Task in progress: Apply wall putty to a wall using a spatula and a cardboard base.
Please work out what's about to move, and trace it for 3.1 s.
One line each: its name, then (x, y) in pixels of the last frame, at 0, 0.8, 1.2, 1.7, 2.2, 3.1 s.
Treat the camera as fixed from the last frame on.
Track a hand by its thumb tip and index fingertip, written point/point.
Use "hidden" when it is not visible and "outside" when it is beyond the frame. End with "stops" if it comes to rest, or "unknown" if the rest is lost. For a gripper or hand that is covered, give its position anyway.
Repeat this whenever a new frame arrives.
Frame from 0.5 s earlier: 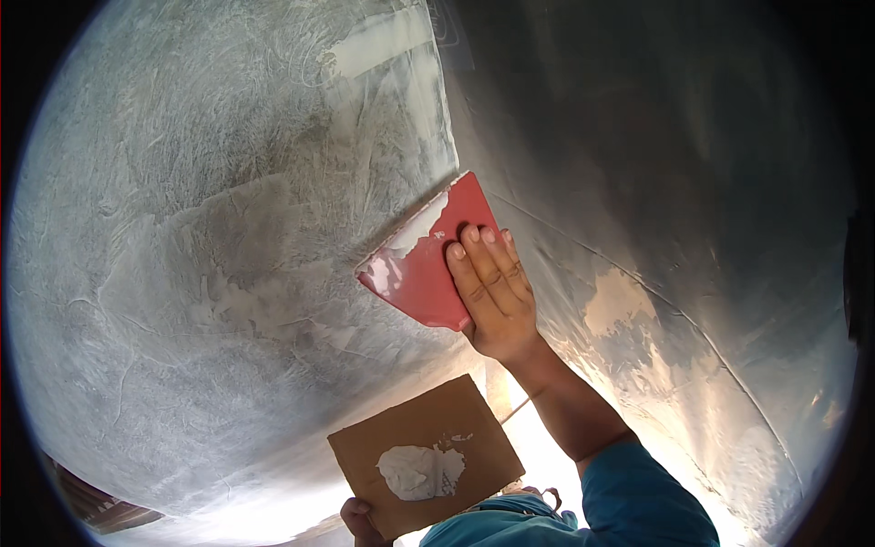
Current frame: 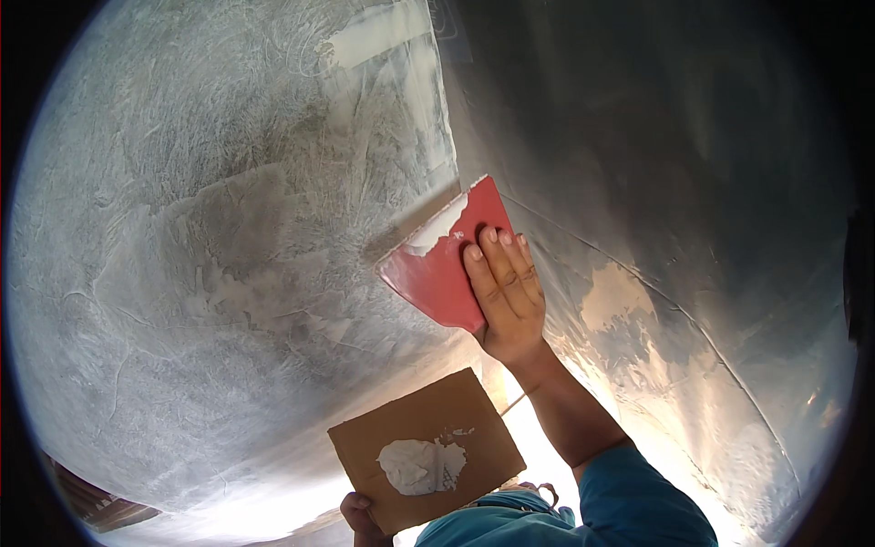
red putty spatula: (448, 260) (447, 279) (449, 258) (459, 290) (457, 289) (456, 237)
right hand: (477, 282)/(463, 245) (466, 306)/(452, 278) (475, 284)/(458, 250) (474, 315)/(465, 284) (476, 316)/(463, 283) (481, 267)/(470, 225)

